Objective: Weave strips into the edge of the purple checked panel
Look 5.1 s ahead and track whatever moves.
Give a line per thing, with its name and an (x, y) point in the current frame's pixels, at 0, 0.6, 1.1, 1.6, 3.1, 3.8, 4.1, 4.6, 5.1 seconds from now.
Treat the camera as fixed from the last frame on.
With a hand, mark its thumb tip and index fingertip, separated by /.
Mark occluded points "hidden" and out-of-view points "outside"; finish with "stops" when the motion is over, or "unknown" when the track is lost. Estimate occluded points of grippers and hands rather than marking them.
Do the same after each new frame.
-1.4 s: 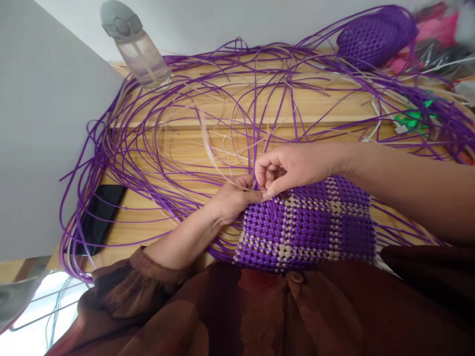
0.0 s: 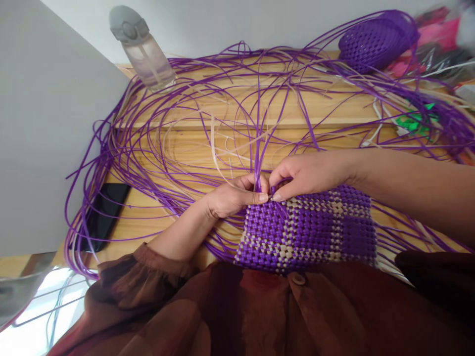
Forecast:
long cream plastic strip: (215, 153) (223, 153) (246, 156) (246, 158) (249, 156) (245, 157) (243, 156) (239, 154) (243, 154)
purple plastic strip: (277, 205) (277, 205) (276, 197) (270, 209) (279, 212) (278, 204) (279, 163) (277, 162) (276, 160)
left hand: (272, 198)/(265, 197) (275, 199)/(268, 196) (277, 197)/(265, 195) (276, 200)/(263, 195) (280, 200)/(274, 201) (282, 200)/(274, 200) (283, 201)/(273, 202) (283, 198)/(272, 201) (275, 203)/(271, 203)
right hand: (278, 200)/(276, 204) (278, 197)/(276, 199) (283, 188)/(275, 186) (277, 216)/(274, 216) (281, 221)/(289, 231) (272, 186)/(276, 192) (279, 128)/(288, 135) (273, 122)/(277, 129) (292, 165)/(295, 172)

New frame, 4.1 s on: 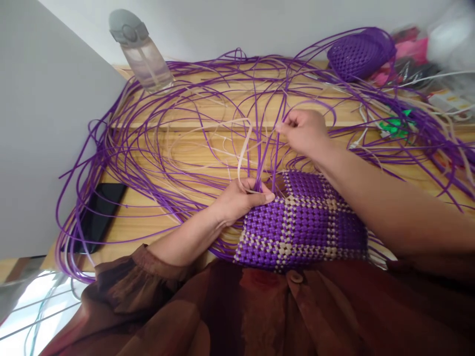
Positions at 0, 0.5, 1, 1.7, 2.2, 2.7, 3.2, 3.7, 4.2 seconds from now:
long cream plastic strip: (242, 155) (238, 153) (241, 153) (248, 158) (256, 159) (250, 158) (242, 155) (250, 156) (243, 156)
left hand: (280, 197)/(271, 199) (280, 194)/(269, 198) (272, 200)/(268, 200) (272, 203)/(267, 196) (265, 207)/(266, 199) (270, 205)/(269, 198) (270, 197)/(270, 196) (266, 183)/(263, 191) (274, 200)/(271, 199)
right hand: (274, 130)/(283, 136) (268, 124)/(272, 131) (287, 164)/(291, 171) (277, 199)/(276, 197) (279, 197)/(272, 195) (272, 191)/(271, 194) (284, 180)/(282, 187) (284, 180)/(277, 185) (280, 184)/(272, 188)

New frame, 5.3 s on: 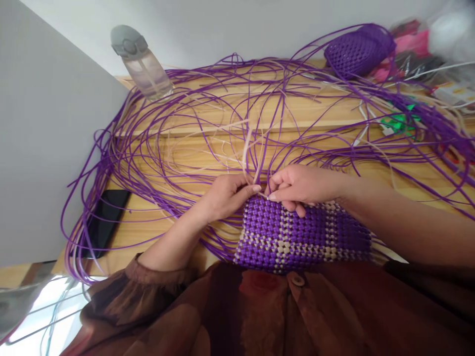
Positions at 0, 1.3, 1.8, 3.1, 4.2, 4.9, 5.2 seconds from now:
long cream plastic strip: (245, 158) (237, 159) (233, 157) (262, 152) (266, 164) (254, 167) (253, 171)
left hand: (263, 188)/(258, 195) (245, 165)/(237, 193) (242, 163)/(245, 179) (267, 207)/(266, 197) (273, 205)/(270, 199) (274, 205)/(268, 195) (272, 206)/(269, 195)
right hand: (272, 200)/(273, 200) (267, 200)/(273, 200) (270, 197)/(271, 196) (268, 185)/(256, 184) (258, 191)/(261, 197) (257, 188)/(256, 193) (261, 179)/(264, 183)

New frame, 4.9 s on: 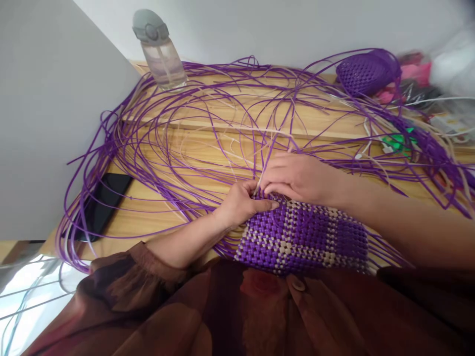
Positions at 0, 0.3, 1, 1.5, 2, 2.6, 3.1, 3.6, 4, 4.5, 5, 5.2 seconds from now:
long cream plastic strip: (265, 166) (263, 171) (283, 193) (285, 200) (301, 186) (292, 189) (287, 193) (286, 206) (284, 208) (353, 171) (319, 192) (296, 198)
purple plastic strip: (263, 166) (265, 169) (268, 174) (267, 175) (265, 175) stops
left hand: (281, 205)/(275, 196) (280, 206)/(276, 196) (280, 194)/(271, 197) (283, 196)/(271, 198) stops
right hand: (267, 187)/(264, 192) (271, 179)/(272, 183) (282, 194)/(285, 200) (288, 199)/(292, 205) (284, 246)/(284, 237) (286, 197)/(290, 204) (280, 174)/(277, 178) (295, 209)/(287, 212) (298, 208)/(286, 211) unknown

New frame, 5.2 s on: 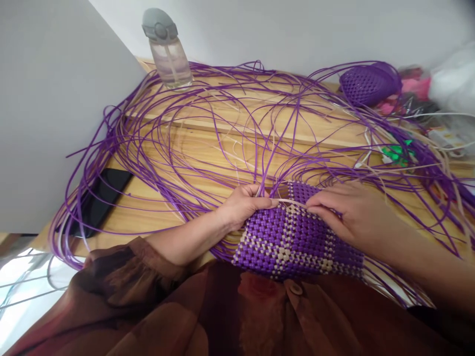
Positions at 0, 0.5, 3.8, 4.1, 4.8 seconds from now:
long cream plastic strip: (295, 203) (280, 198) (276, 111) (276, 245) (269, 151)
purple plastic strip: (264, 175) (264, 174) (261, 167) (260, 169) (266, 195)
left hand: (281, 203)/(271, 200) (281, 204)/(270, 201) (279, 202)/(270, 202) (279, 202)/(271, 202) (275, 194)/(271, 188)
right hand: (309, 211)/(304, 213) (282, 199)/(281, 200) unknown

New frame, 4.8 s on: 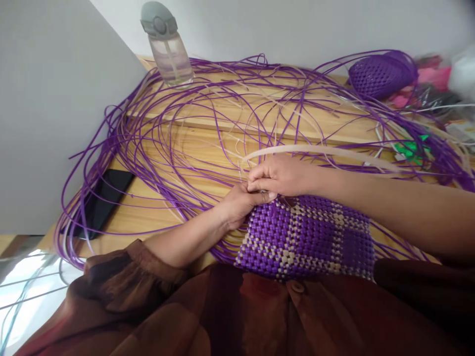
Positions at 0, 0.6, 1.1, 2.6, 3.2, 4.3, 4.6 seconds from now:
long cream plastic strip: (275, 149) (263, 165) (257, 156) (274, 202) (272, 206) (274, 205) (266, 146)
purple plastic strip: (272, 196) (278, 199) (280, 203) (278, 192) (275, 214) (268, 218) (271, 216)
left hand: (281, 195)/(276, 188) (278, 198)/(275, 194) (279, 202)/(275, 191) (275, 202)/(263, 199) (275, 199)/(264, 200) (278, 200)/(270, 203) (281, 205)/(273, 205)
right hand: (251, 188)/(256, 198) (265, 191)/(260, 192) (253, 183)/(257, 190) (280, 205)/(280, 207) (283, 229)/(278, 228) (267, 224)/(273, 233) (274, 218)/(278, 227)

